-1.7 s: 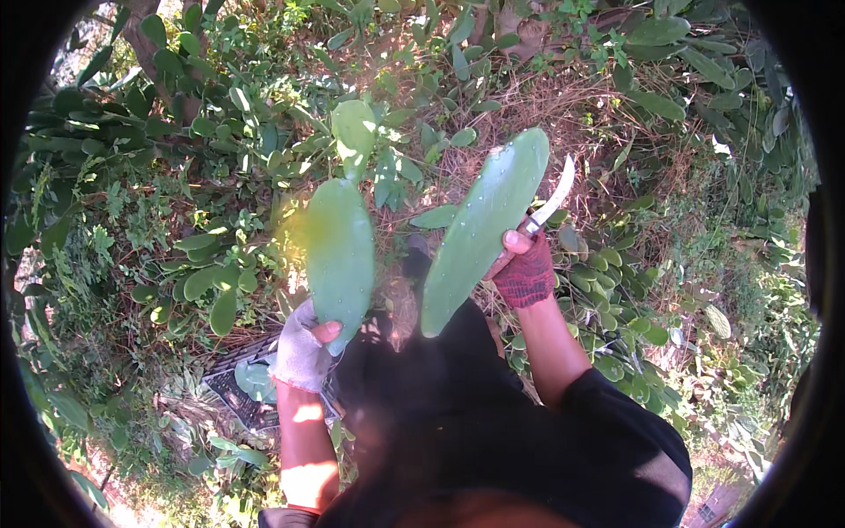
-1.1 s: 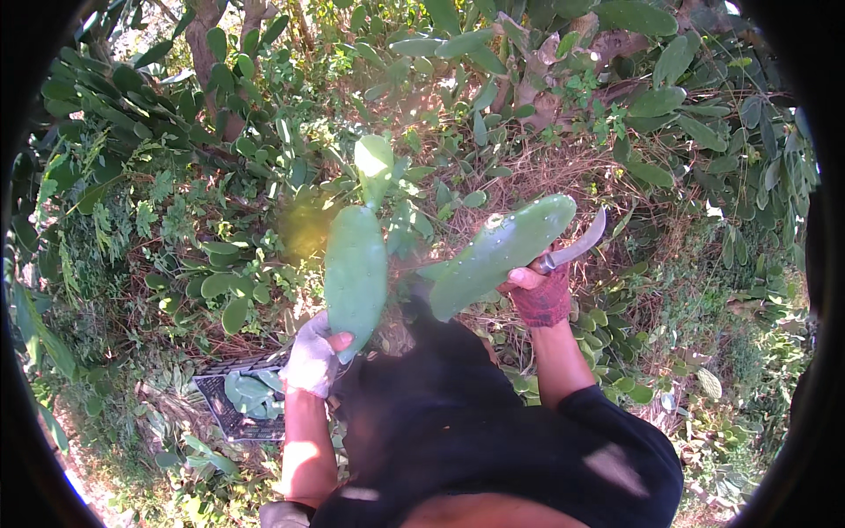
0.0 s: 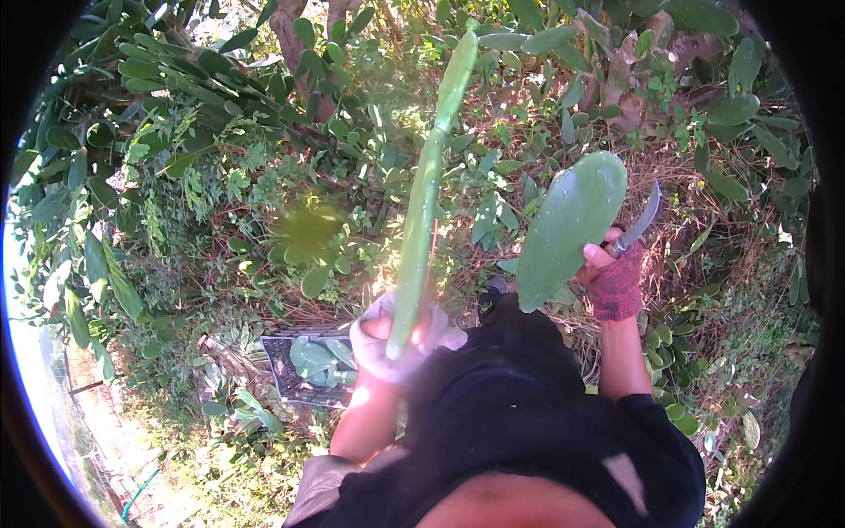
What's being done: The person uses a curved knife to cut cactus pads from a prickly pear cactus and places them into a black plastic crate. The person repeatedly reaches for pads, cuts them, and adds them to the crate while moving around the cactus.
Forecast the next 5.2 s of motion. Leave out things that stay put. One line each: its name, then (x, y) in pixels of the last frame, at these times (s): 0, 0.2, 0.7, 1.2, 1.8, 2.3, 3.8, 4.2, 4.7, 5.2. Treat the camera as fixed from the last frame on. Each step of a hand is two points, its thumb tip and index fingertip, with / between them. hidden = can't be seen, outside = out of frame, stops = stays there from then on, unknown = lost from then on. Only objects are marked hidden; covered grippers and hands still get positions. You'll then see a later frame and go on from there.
curved knife: (631, 235) (636, 236) (639, 223) (600, 216) (591, 201) (560, 200) hidden (499, 255) (530, 270) (556, 283)
large oval cactus pad: (570, 228) (573, 232) (570, 221) (531, 213) (496, 257) (431, 226) (341, 353) stops
narrow cactus pad with one offshoot: (421, 218) (443, 220) (492, 220) hidden hidden hidden hidden hidden hidden hidden
left hand: (376, 326)/(416, 315) (420, 299)/(440, 267) (468, 252)/(432, 212) (483, 267)/(474, 241) (390, 292)/(405, 279) (360, 295)/(343, 289) (431, 410)/(433, 410) (412, 413)/(413, 413) (419, 421)/(420, 420) (379, 385)/(381, 385)
right hand: (586, 248)/(588, 241) (592, 249)/(591, 241) (597, 240)/(589, 221) (537, 243)/(542, 221) (558, 215)/(554, 206) (528, 216)/(528, 210) (494, 274)/(494, 276) (500, 270)/(497, 266) (544, 290)/(545, 292) (556, 299)/(556, 298)

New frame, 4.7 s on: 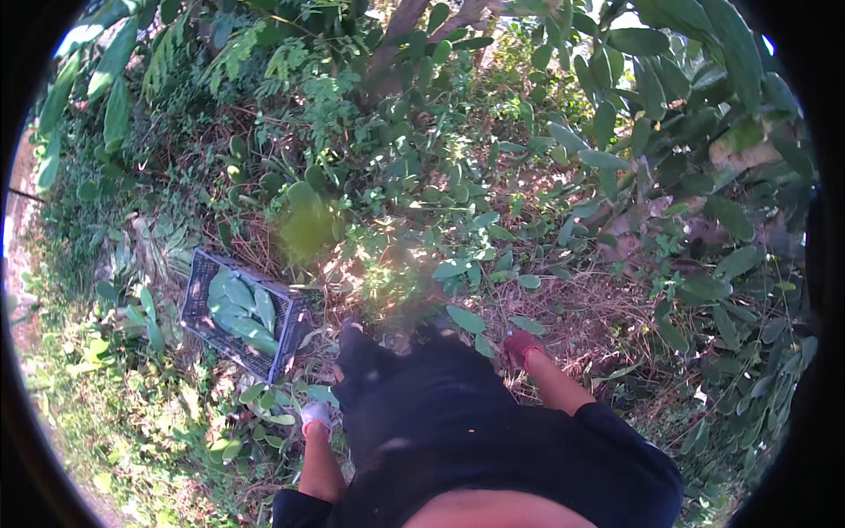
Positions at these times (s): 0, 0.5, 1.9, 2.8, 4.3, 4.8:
curved knife: (500, 324) (510, 345) hidden (569, 310) (578, 248) (572, 229)
left hand: (326, 413)/(326, 412) (307, 361)/(309, 362) (447, 275)/(444, 283) (511, 217)/(505, 219) (584, 96)/(589, 107) (632, 135)/(619, 132)
right hand: (503, 346)/(504, 347) (505, 358)/(504, 357) (522, 384)/(522, 381) (563, 320)/(563, 320) (575, 259)/(579, 259) (571, 242)/(572, 240)

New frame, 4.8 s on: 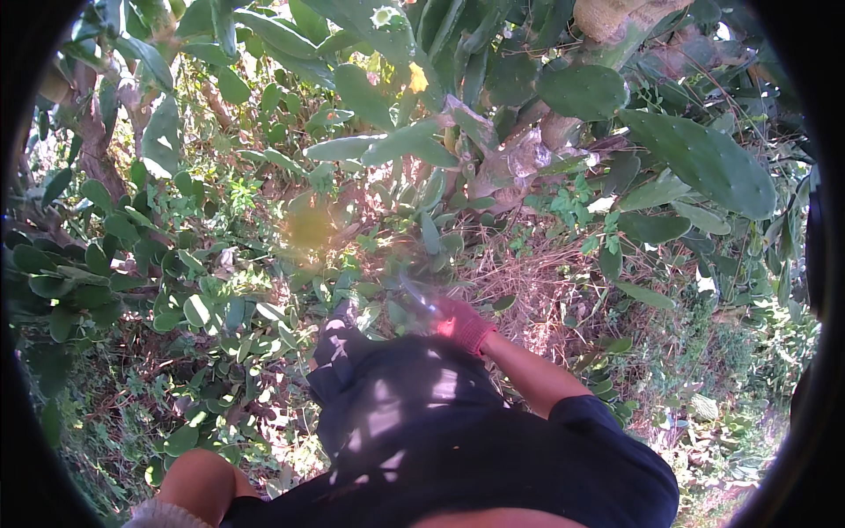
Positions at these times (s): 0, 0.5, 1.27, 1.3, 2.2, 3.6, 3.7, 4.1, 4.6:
curved knife: (422, 301) (426, 301) (452, 301) (453, 301) (491, 323) (446, 315) (440, 317) (440, 326) (433, 325)
left hand: outside (194, 436)/(177, 430) (283, 313)/(279, 318) (284, 311)/(281, 316) (305, 297)/(302, 304) (353, 305)/(347, 308) (353, 282)/(349, 281) (364, 168)/(357, 160) (375, 162)/(372, 156)
right hand: (433, 324)/(433, 313) (432, 323)/(429, 304) (455, 323)/(465, 314) (457, 324)/(466, 316) (488, 343)/(491, 340) (442, 334)/(447, 332) (436, 334)/(442, 332) (433, 341)/(439, 337) (425, 342)/(431, 337)

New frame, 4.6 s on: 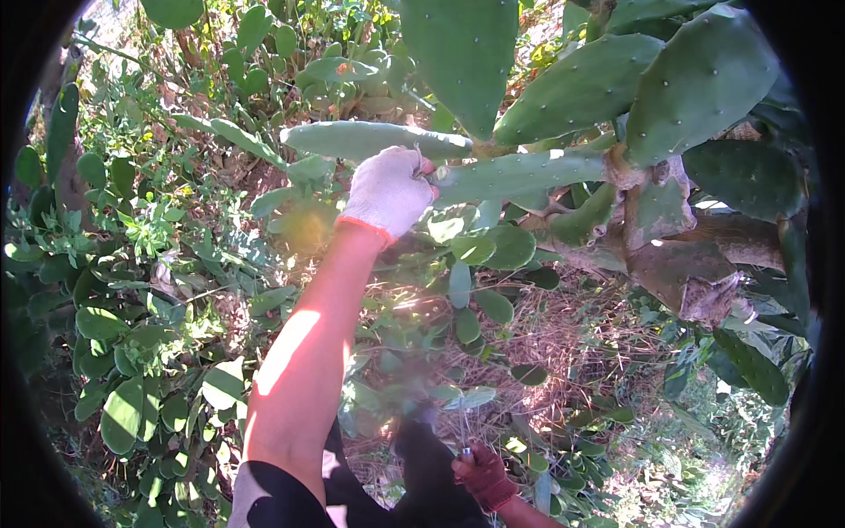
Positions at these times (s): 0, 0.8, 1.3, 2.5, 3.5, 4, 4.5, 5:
curved knife: (465, 441) (472, 425) (448, 428) (456, 395) (467, 258) (431, 262) (451, 349) (485, 344)
broad cactus pad with several offshoots: (459, 53) (459, 53) (459, 53) (434, 60) (421, 51) (449, 63) stops
left hand: (431, 191)/(423, 173) (429, 207)/(423, 183) (477, 17)/outside (419, 2)/outside outside outside (432, 182)/(436, 136) (432, 206)/(413, 184)
right hand: (453, 464)/(461, 456) (458, 446)/(464, 435) (437, 447)/(441, 439) (442, 415)/(450, 395) (444, 299)/(468, 263) (419, 308)/(434, 271) (434, 386)/(442, 373) (458, 379)/(470, 360)

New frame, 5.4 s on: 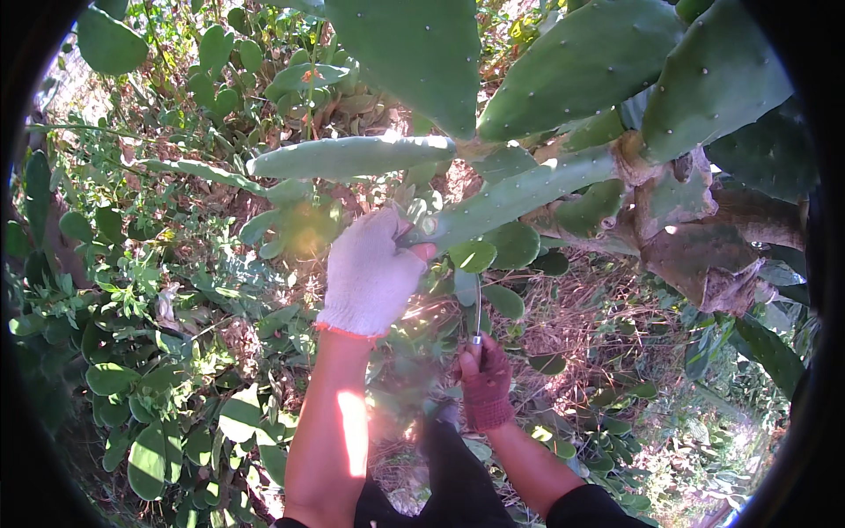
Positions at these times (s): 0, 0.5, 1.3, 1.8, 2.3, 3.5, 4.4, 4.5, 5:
curved knife: (478, 317) (485, 181) (453, 180) (465, 170) (473, 155) (470, 154) (469, 153) (469, 152) (464, 157)
broad cactus pad with several offshoots: (409, 55) (409, 55) (409, 55) (409, 55) (409, 55) (442, 114) (437, 113) (435, 112) (420, 109)
left hand: (424, 249)/(400, 237) (432, 270)/(408, 253) (423, 255)/(393, 239) (424, 245)/(388, 231) (439, 119)/(449, 80) (387, 59)/(386, 48) (390, 60)/(387, 49) (394, 58)/(391, 47) (389, 63)/(386, 49)
right hand: (457, 354)/(468, 335) (451, 244)/(469, 218) (440, 235)/(414, 219) (457, 223)/(444, 212) (467, 222)/(460, 211) (448, 210)/(451, 201) (446, 207)/(450, 197) (444, 206)/(447, 200) (444, 208)/(443, 201)

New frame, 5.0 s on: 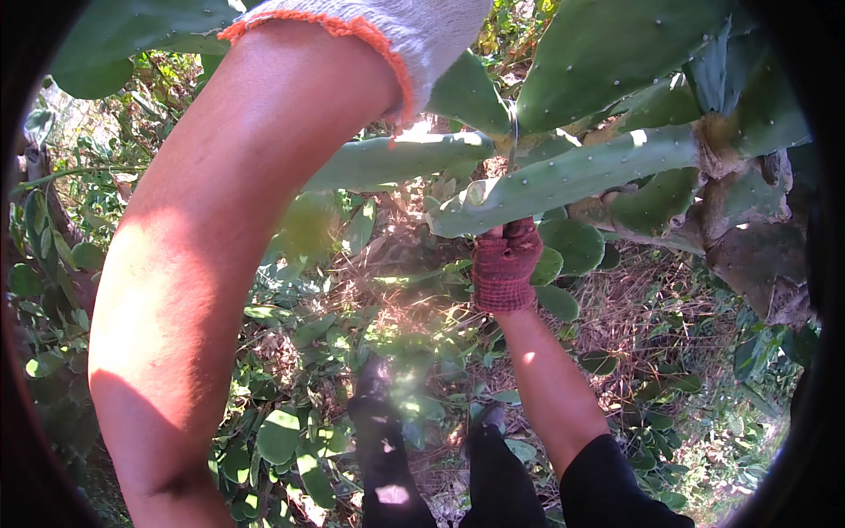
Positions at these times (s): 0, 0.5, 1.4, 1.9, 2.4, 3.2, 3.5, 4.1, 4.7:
curved knife: (512, 148) (512, 145) (522, 163) (467, 303) (460, 438) hidden hidden outside outside
broad cactus pad with several offshoots: (465, 92) (461, 93) (303, 66) (175, 86) (85, 370) outside outside outside outside
left hand: (416, 34)/(411, 18) (403, 39)/(399, 22) (248, 81)/(244, 70) unknown
right hand: (495, 210)/(491, 200) (490, 203)/(490, 201) (508, 206)/(515, 199) (444, 342)/(448, 327) (458, 470)/(459, 457) unknown

